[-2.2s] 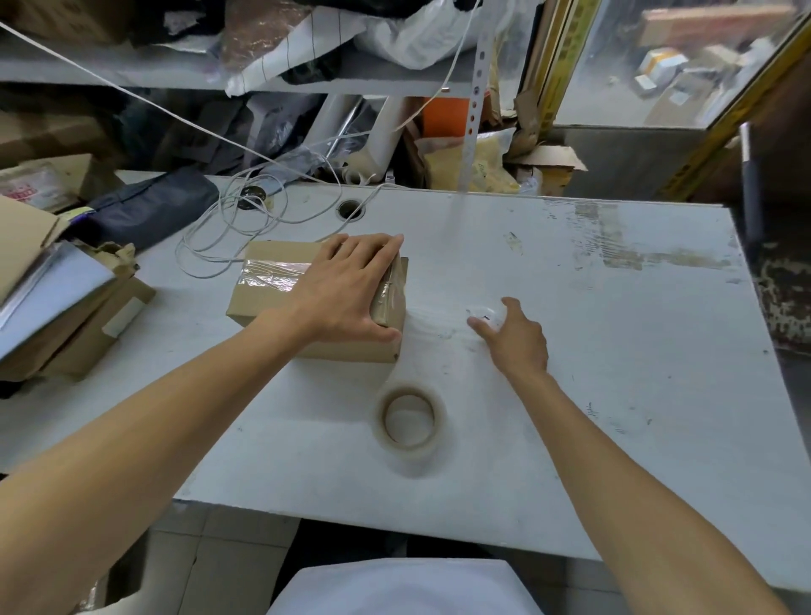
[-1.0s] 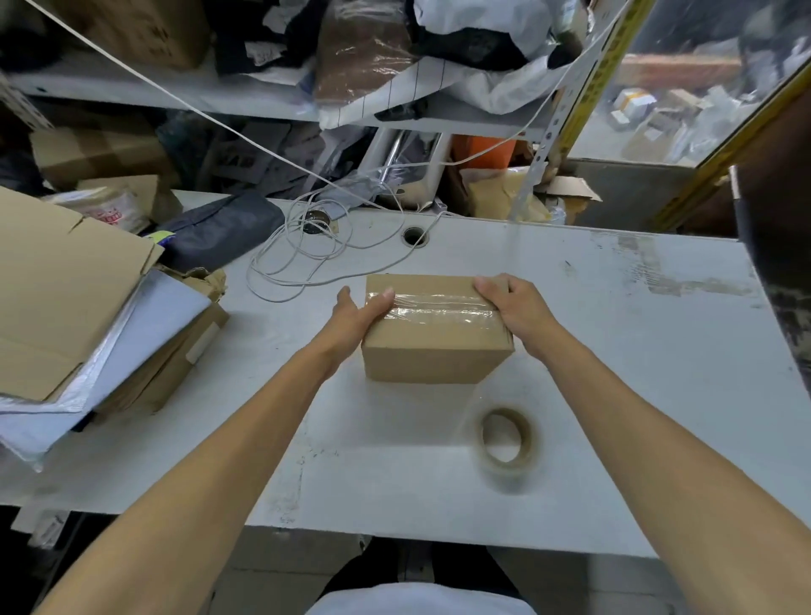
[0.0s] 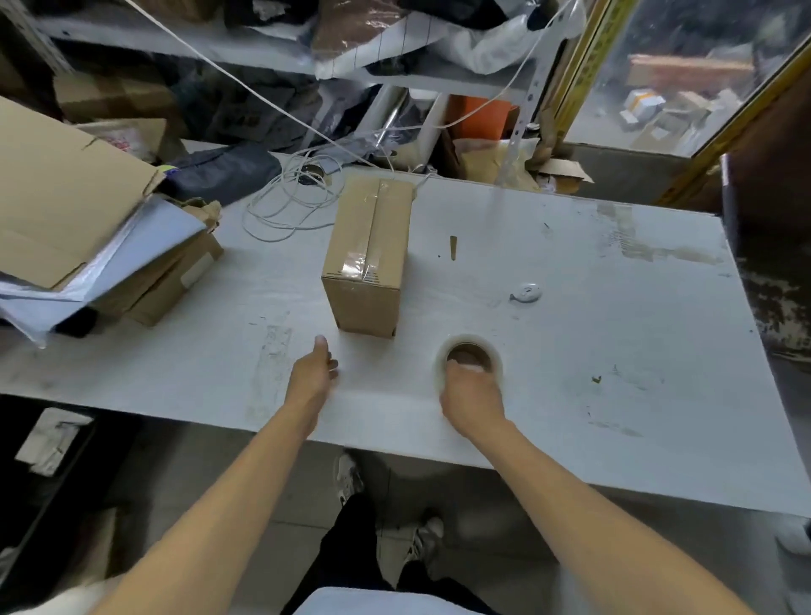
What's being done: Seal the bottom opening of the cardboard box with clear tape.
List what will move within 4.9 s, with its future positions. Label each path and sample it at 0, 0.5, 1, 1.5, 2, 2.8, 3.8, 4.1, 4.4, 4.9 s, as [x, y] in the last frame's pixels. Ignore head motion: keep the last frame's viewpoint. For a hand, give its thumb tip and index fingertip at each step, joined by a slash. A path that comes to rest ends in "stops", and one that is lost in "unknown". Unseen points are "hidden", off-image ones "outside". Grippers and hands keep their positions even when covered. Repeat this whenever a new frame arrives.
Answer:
small brown cardboard box: [369, 254] [369, 254] [369, 254] [369, 254] [369, 254] [369, 254] [369, 254] [387, 248] [376, 250] [371, 248]
roll of clear tape: [468, 363] [486, 354] [491, 348] [496, 323] [468, 258] [465, 187] [429, 195] hidden hidden hidden
left hand: [321, 336]/[338, 357] [457, 342]/[448, 319] [456, 317]/[460, 326] [449, 291]/[439, 293] [393, 231]/[390, 232] [331, 159]/[329, 163] [346, 186]/[341, 187] [366, 177]/[369, 178] [356, 188]/[366, 186] [356, 189]/[348, 172]
right hand: [444, 386]/[450, 376] [494, 394]/[484, 376] [507, 384]/[493, 357] [522, 329]/[492, 318] [440, 246]/[455, 235] [429, 159]/[464, 191] [413, 182]/[419, 186] [383, 186]/[412, 174] [370, 188]/[408, 169] [372, 188]/[403, 172]

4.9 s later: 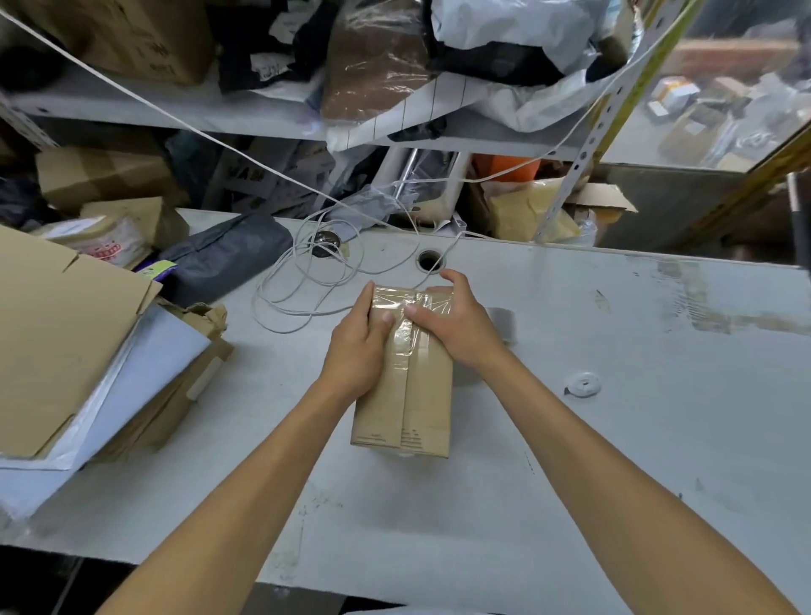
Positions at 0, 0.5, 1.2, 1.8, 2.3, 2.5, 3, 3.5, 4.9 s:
small brown cardboard box: [405, 373] [405, 372] [413, 378] [411, 375] [418, 378] [418, 379] [414, 379] [413, 379] [414, 491]
roll of clear tape: hidden [515, 347] [515, 347] [515, 347] [515, 347] [515, 347] [545, 373] [557, 331] [526, 321]
small white oval cutter: [583, 384] [583, 384] [581, 326] [486, 338] [536, 340] [564, 344] hidden hidden [568, 372]
left hand: [385, 309]/[373, 280] [392, 310]/[398, 296] [393, 312]/[407, 307] [391, 310]/[405, 300] [395, 310]/[418, 304] [395, 310]/[420, 308] [394, 311]/[414, 307] [393, 311]/[413, 304] [390, 416]/[382, 378]
right hand: [404, 306]/[438, 270] [591, 330]/[590, 330] [580, 326]/[586, 333] [491, 333]/[494, 335] [547, 341]/[545, 337] [573, 345]/[574, 342] [549, 381]/[555, 351] [547, 359]/[570, 329] [447, 425]/[448, 399]

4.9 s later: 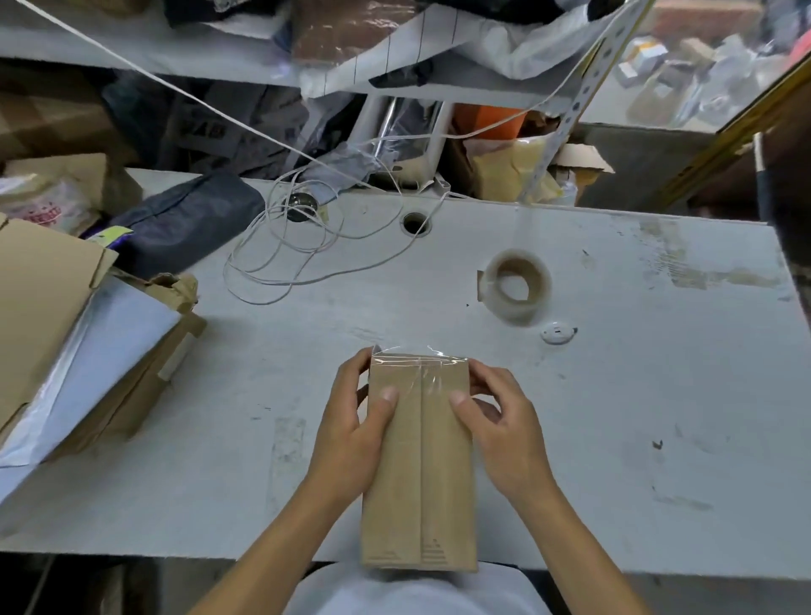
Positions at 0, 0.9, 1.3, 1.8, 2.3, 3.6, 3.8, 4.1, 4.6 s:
small brown cardboard box: [419, 459] [418, 470] [417, 465] [416, 455] [419, 456] [396, 389] [402, 398] [413, 394] [414, 389]
left hand: [393, 384]/[381, 346] [397, 371]/[392, 367] [391, 364]/[384, 367] [402, 353]/[404, 344] [408, 393]/[399, 360] [359, 327]/[321, 327] [412, 346]/[377, 327] [422, 347]/[394, 320] [426, 342]/[387, 304]
right hand: [451, 391]/[452, 364] [439, 380]/[440, 373] [440, 368]/[439, 379] [417, 369]/[416, 355] [419, 375]/[409, 352] [407, 433]/[461, 402] [396, 397]/[438, 359] [409, 380]/[448, 305] [506, 298]/[511, 292]

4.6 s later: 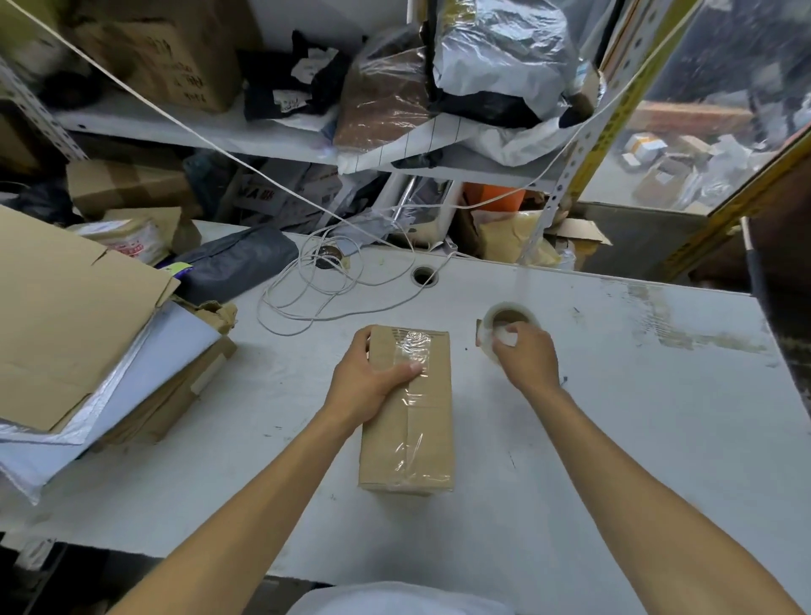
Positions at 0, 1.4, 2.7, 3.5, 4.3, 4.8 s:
roll of clear tape: [509, 330] [463, 309] [473, 328] [481, 335] [472, 334] [469, 334]
left hand: [419, 365]/[390, 333] [426, 343]/[442, 315] [413, 314]/[420, 306] [370, 313]/[363, 302] [375, 322]/[362, 310] [376, 332]/[378, 320]
right hand: [495, 338]/[501, 335] [513, 289]/[484, 292] [446, 317]/[478, 328] [452, 315]/[486, 333] [439, 329]/[477, 336] [440, 332]/[477, 339]

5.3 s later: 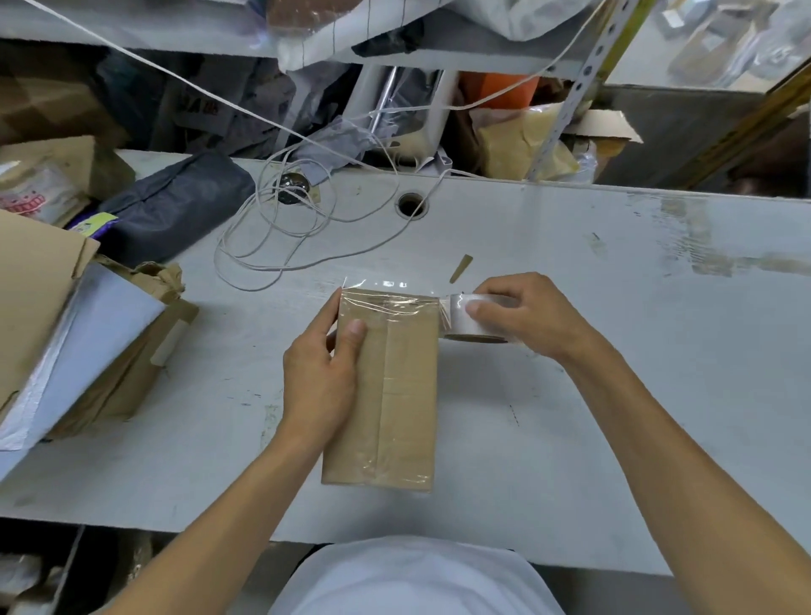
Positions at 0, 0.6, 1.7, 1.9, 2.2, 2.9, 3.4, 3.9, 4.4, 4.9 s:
small brown cardboard box: [384, 389] [378, 389] [380, 388] [380, 388] [382, 389] [383, 388] [383, 388] [391, 385] [399, 478] [402, 476]
roll of clear tape: [479, 317] [453, 246] stops
small white oval cutter: hidden [559, 322] [476, 315] [484, 348] [478, 303] [500, 333] [497, 331] [494, 328] stops
left hand: [355, 315]/[346, 282] [359, 320]/[357, 289] [359, 319]/[356, 288] [360, 317]/[355, 286] [360, 320]/[359, 289] [363, 318]/[359, 289] [364, 319]/[363, 290] [363, 320]/[352, 289] [364, 402]/[363, 370] [382, 373]/[364, 370]
right hand: [470, 303]/[473, 319] [558, 326]/[557, 315] [465, 306]/[483, 310] [471, 344]/[488, 339] [480, 289]/[492, 298] [501, 325]/[509, 330] [476, 312]/[471, 316] [436, 302]/[430, 293] [434, 382]/[422, 369] [408, 368]/[420, 377]

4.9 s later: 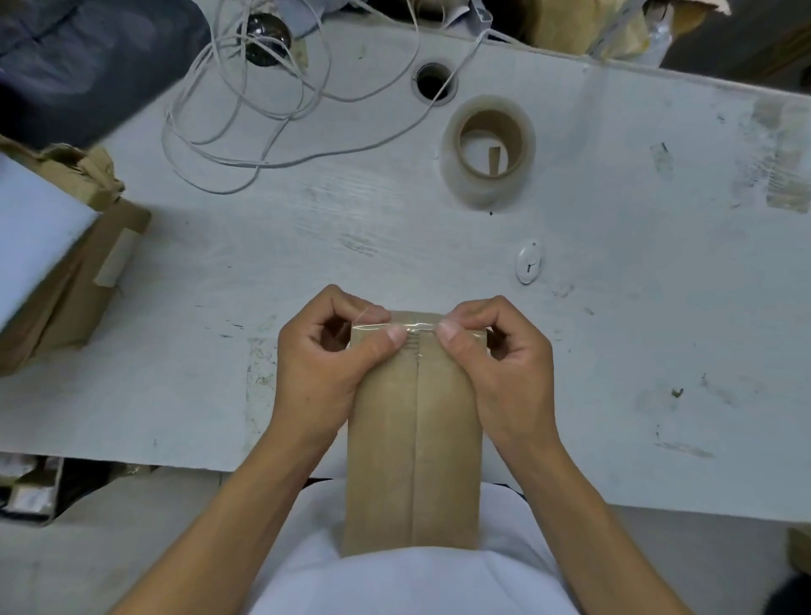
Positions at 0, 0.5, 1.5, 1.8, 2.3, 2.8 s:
small brown cardboard box: [414, 434] [415, 432] [414, 429] [436, 434] [403, 306] [399, 297]
left hand: [405, 332]/[382, 328] [390, 321]/[371, 301] [406, 340]/[413, 313] [480, 413]/[425, 253] [337, 289]/[311, 265] [356, 347]/[265, 201]
right hand: [438, 326]/[453, 338] [439, 322]/[470, 334] [426, 333]/[407, 321] [391, 319]/[441, 330] [523, 348]/[490, 271] [445, 348]/[500, 275]

